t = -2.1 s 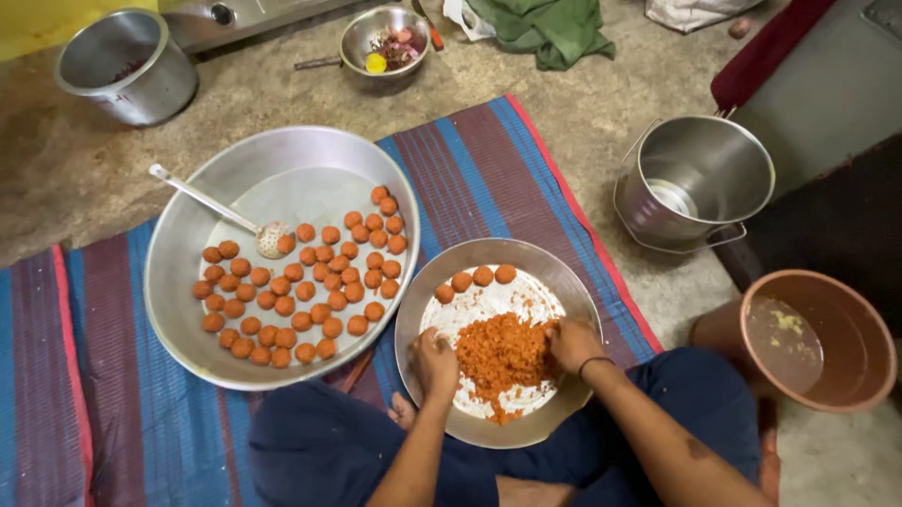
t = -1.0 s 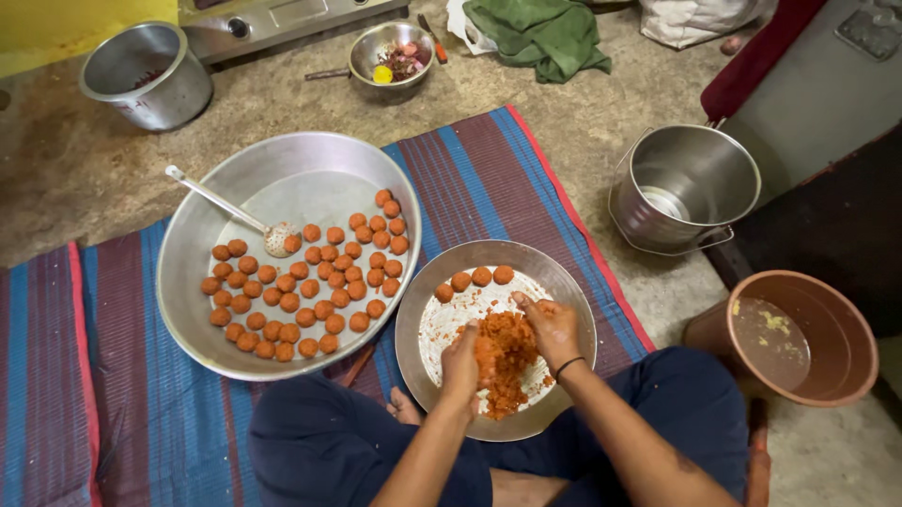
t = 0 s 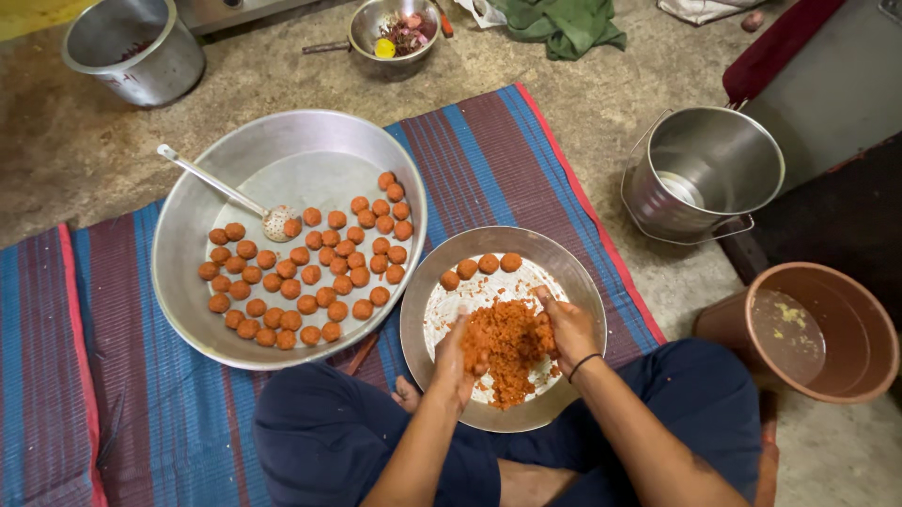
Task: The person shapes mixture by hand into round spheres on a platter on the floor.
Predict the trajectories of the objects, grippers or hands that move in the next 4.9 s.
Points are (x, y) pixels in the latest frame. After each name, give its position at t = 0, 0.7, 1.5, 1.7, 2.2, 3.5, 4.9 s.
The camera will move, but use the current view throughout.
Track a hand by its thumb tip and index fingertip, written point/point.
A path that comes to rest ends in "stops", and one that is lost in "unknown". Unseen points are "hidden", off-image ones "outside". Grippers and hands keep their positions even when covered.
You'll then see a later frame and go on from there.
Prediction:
orange mixture ball: (544, 334) (543, 331) (562, 321) (551, 337) (545, 331) (551, 334) (554, 339)
left hand: (462, 313)/(477, 330) (461, 312)/(479, 322) (465, 318)/(479, 316) (465, 313)/(479, 319) (458, 313)/(466, 347) (456, 311)/(473, 313) (455, 311)/(465, 337)
right hand: (542, 293)/(542, 317) (550, 312)/(542, 313) (570, 301)/(549, 304) (549, 319)/(538, 320) (548, 281)/(544, 327) (552, 314)/(542, 318) (559, 303)/(552, 325)

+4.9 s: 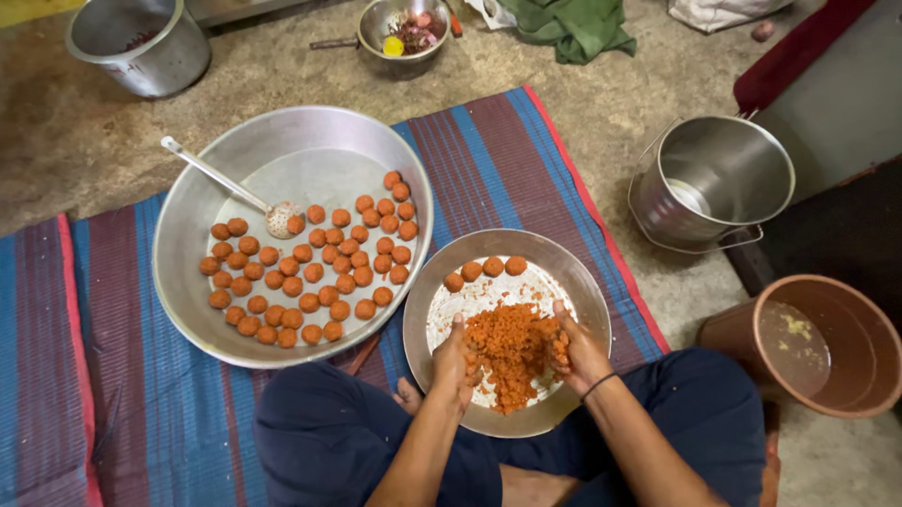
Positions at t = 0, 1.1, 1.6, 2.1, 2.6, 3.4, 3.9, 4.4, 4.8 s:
orange mixture ball: (557, 346) (554, 344) (557, 341) (562, 342) (556, 341) (548, 337) stops
left hand: (458, 316)/(468, 343) (453, 321)/(466, 342) (460, 315)/(463, 344) (458, 315)/(464, 342) (449, 310)/(463, 340) (473, 329)/(486, 327) (469, 326)/(478, 333) (460, 315)/(470, 343) (463, 317)/(461, 347)

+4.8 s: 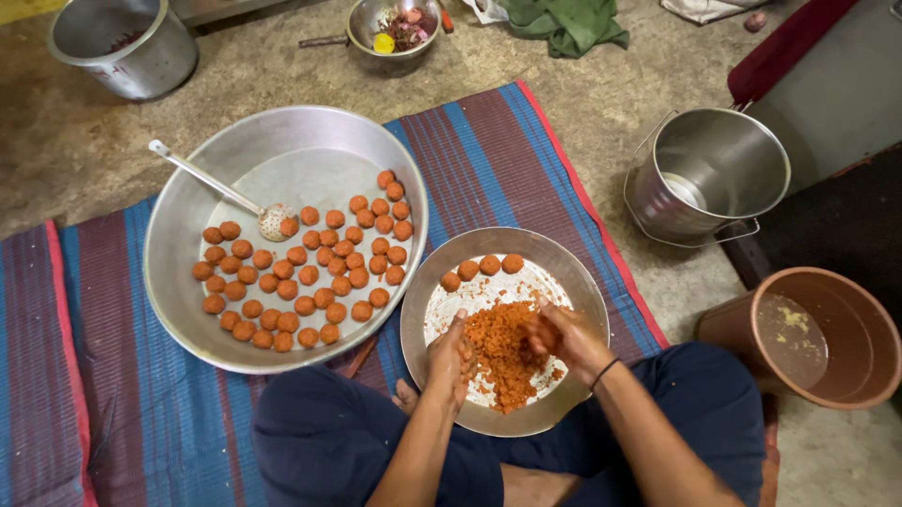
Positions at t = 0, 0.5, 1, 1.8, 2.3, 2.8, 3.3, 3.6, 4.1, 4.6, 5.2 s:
orange mixture ball: (462, 355) (462, 358) (467, 356) (464, 343) (456, 346) (463, 352) (470, 357) (478, 340) (472, 340) (471, 340) (486, 344)
orange mixture ball: (543, 334) (540, 337) (534, 331) (552, 334) (551, 333) (544, 337) (555, 338) (557, 325) (566, 324) (570, 328) (548, 338)
left hand: (460, 314)/(458, 343) (462, 318)/(466, 337) (462, 318)/(466, 339) (448, 314)/(467, 333) (437, 311)/(455, 335) (453, 310)/(461, 334) (469, 316)/(471, 338) (471, 320)/(480, 326) (463, 320)/(475, 325) (475, 316)/(483, 325) (456, 306)/(494, 324)
right hand: (546, 304)/(538, 325) (536, 301)/(539, 326) (542, 308)/(528, 320) (546, 308)/(542, 320) (551, 294)/(550, 324) (536, 311)/(535, 323) (562, 300)/(558, 322) (564, 299)/(552, 314) (574, 300)/(559, 313) (570, 297)/(555, 320) (565, 305)/(543, 319)

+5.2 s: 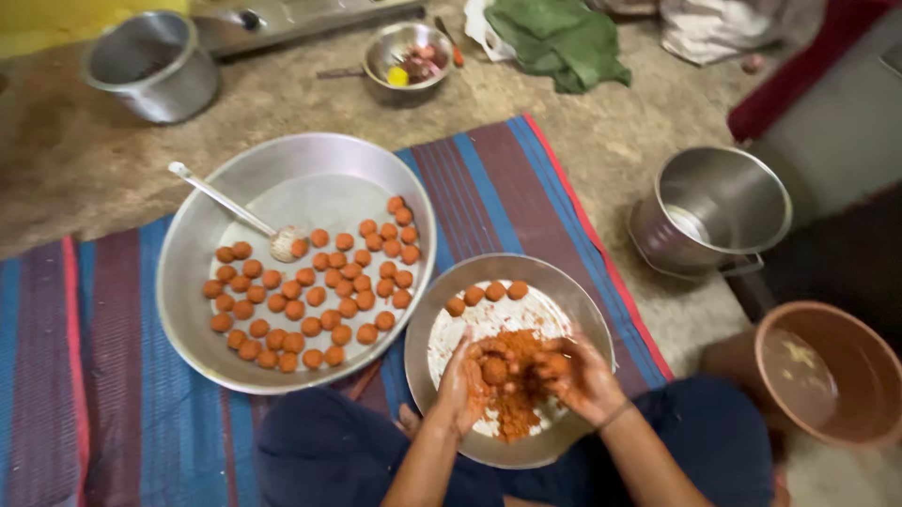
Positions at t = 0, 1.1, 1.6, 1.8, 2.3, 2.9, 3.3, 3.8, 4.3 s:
orange mixture ball: (493, 370) (476, 370) (467, 368) (468, 371) (450, 362) (442, 318) stops
orange mixture ball: (555, 366) (561, 361) (570, 365) (566, 362) (567, 344) (538, 296) stops
crumbly orange mixture: (517, 383) (517, 383) (517, 383) (517, 383) (517, 383) (517, 383) (514, 372) (508, 360) (522, 400)
left hand: (464, 331)/(501, 351) (465, 336)/(477, 357) (457, 331)/(469, 351) (457, 340)/(475, 356) (435, 351)/(448, 347) (472, 334)/(476, 328) (498, 339)/(498, 314) (490, 346)/(505, 341) (480, 347)/(487, 376)
right hand: (572, 333)/(550, 347) (562, 335)/(555, 342) (568, 333)/(563, 350) (570, 333)/(561, 347) (572, 313)/(560, 324) (556, 318)/(553, 312) (529, 321)/(530, 316) (515, 351)/(512, 344) (540, 339)/(560, 372)

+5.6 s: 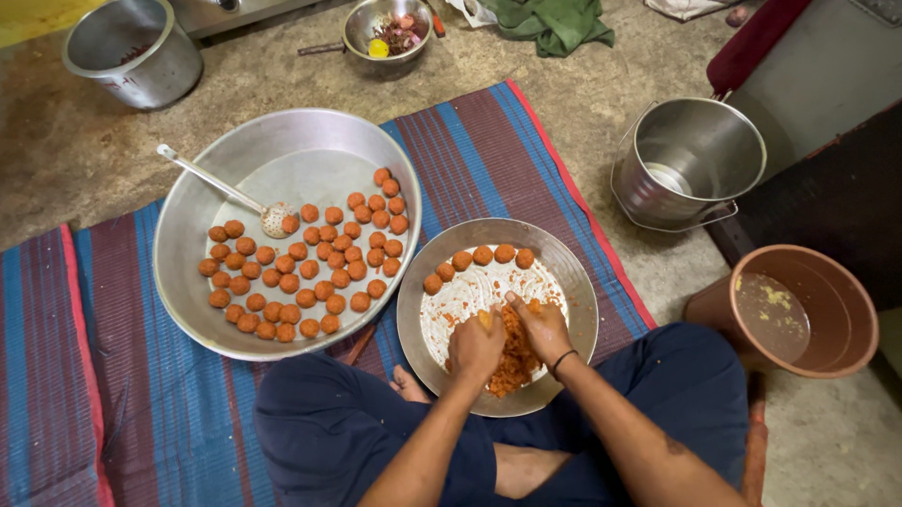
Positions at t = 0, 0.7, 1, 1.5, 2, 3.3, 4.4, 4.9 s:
crumbly orange mixture: (510, 349) (512, 350) (501, 348) (504, 347) (503, 347) (501, 340) (504, 283) (506, 286)
left hand: (499, 309)/(483, 332) (508, 347)/(495, 344) (463, 311)/(473, 321) (470, 317)/(474, 310) (446, 301)/(453, 332) (467, 314)/(472, 298) (455, 267)/(493, 234) (453, 258)/(497, 241)
right hand: (513, 302)/(523, 329) (507, 320)/(517, 335) (529, 307)/(524, 313) (537, 289)/(544, 312) (544, 294)/(533, 299) (530, 311)/(520, 301) (583, 271)/(550, 239) (591, 271)/(556, 241)

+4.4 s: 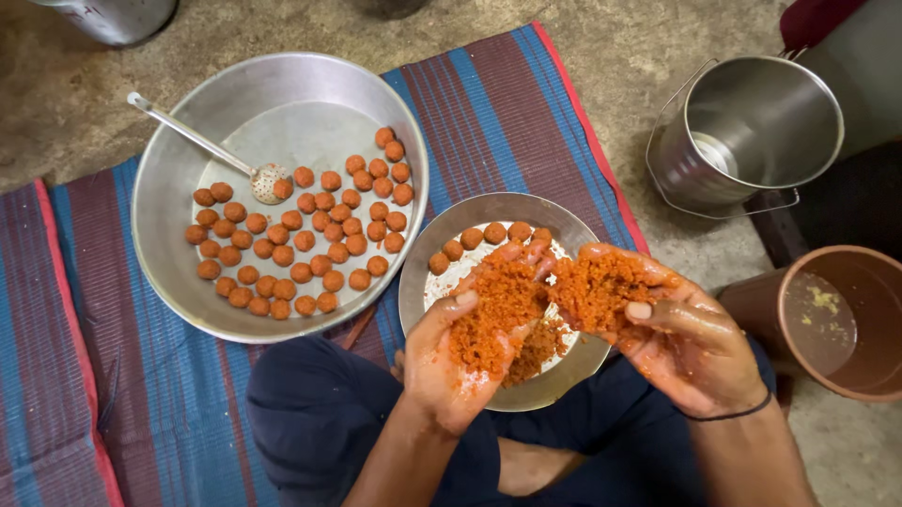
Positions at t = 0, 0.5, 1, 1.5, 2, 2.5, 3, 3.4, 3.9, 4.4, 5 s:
crumbly orange mixture: (528, 303) (531, 305) (532, 310) (532, 310) (529, 314) (513, 316) (513, 322) (517, 318) (518, 318) (504, 317) (512, 314)
left hand: (470, 296)/(520, 250) (468, 279)/(525, 256) (496, 294)/(531, 258) (508, 338)/(531, 256) (467, 292)/(520, 251) (485, 279)/(481, 233) (483, 287)/(481, 243) (480, 275)/(474, 236) (469, 299)/(473, 227) (470, 268)/(471, 230) (480, 261)/(484, 227)
right hand: (635, 307)/(591, 253) (645, 309)/(599, 258) (631, 306)/(603, 266) (632, 310)/(604, 271) (626, 312)/(596, 267) (542, 271)/(532, 253) (541, 280)/(527, 262) (548, 281)/(528, 248) (560, 259)/(533, 245) (557, 256)/(529, 241) (556, 253)/(537, 242)

